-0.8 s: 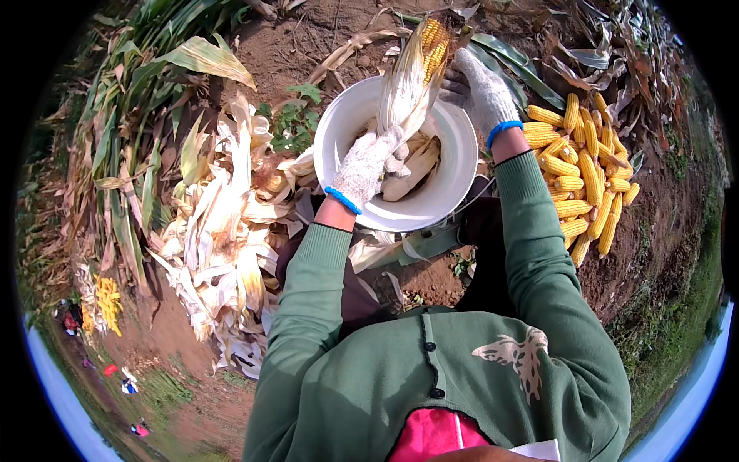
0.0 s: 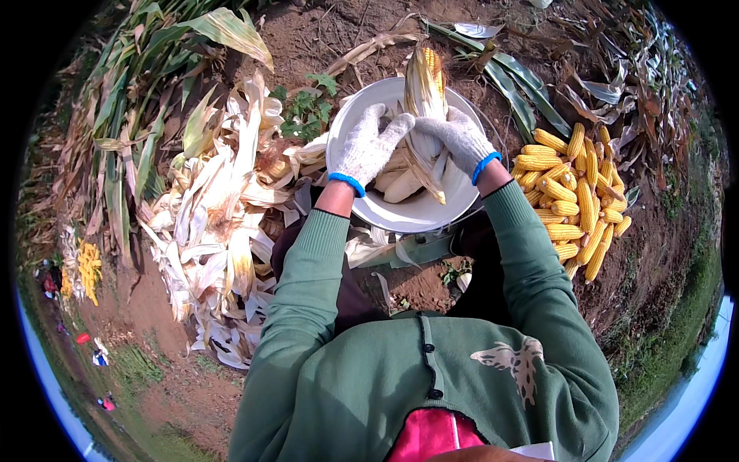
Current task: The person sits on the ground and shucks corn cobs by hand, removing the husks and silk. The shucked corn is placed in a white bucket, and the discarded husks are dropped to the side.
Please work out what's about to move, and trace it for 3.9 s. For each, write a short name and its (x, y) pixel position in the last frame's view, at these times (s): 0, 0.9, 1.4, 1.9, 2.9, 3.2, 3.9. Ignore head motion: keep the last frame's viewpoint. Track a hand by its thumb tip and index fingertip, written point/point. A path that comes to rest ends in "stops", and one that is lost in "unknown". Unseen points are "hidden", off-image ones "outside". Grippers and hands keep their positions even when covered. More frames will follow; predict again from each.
ear of corn with pale husk: (425, 106) (408, 115) (408, 115) (405, 116) (415, 114) (422, 106) (423, 102)
left hand: (409, 121)/(386, 114) (401, 121)/(399, 114) (393, 119)/(393, 117) (389, 113)/(383, 117) (387, 111)/(388, 121) (385, 110)/(395, 117) (392, 101)/(397, 115)
right hand: (417, 124)/(420, 116) (402, 151)/(422, 123) (402, 150)/(420, 120) (400, 149)/(415, 119) (415, 135)/(414, 118) (424, 127)/(419, 113) (409, 117)/(422, 109)

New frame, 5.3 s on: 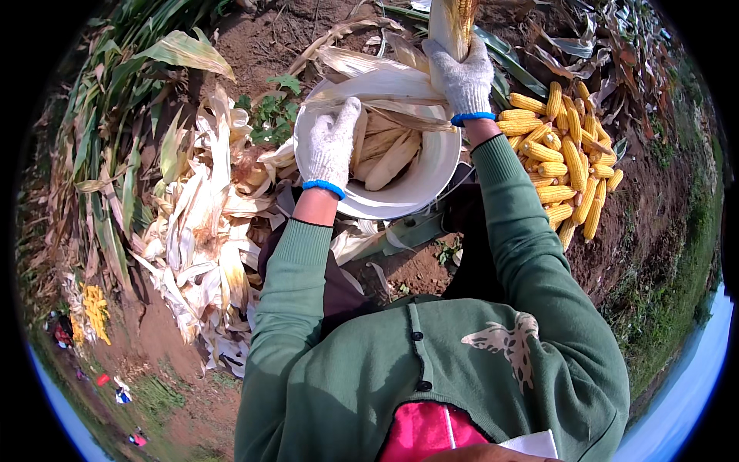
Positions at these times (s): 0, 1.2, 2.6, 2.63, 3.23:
ear of corn with pale husk: (451, 32) (414, 40) (370, 113) (371, 112) (384, 111)
left hand: (361, 106)/(353, 113) (428, 130)/(418, 116) (351, 146)/(334, 110) (355, 146)/(336, 110) (371, 148)/(354, 137)
right hand: (427, 45)/(453, 36) (429, 41)/(401, 48) (421, 96)/(415, 82) (420, 91)/(416, 79) (417, 82)/(423, 79)

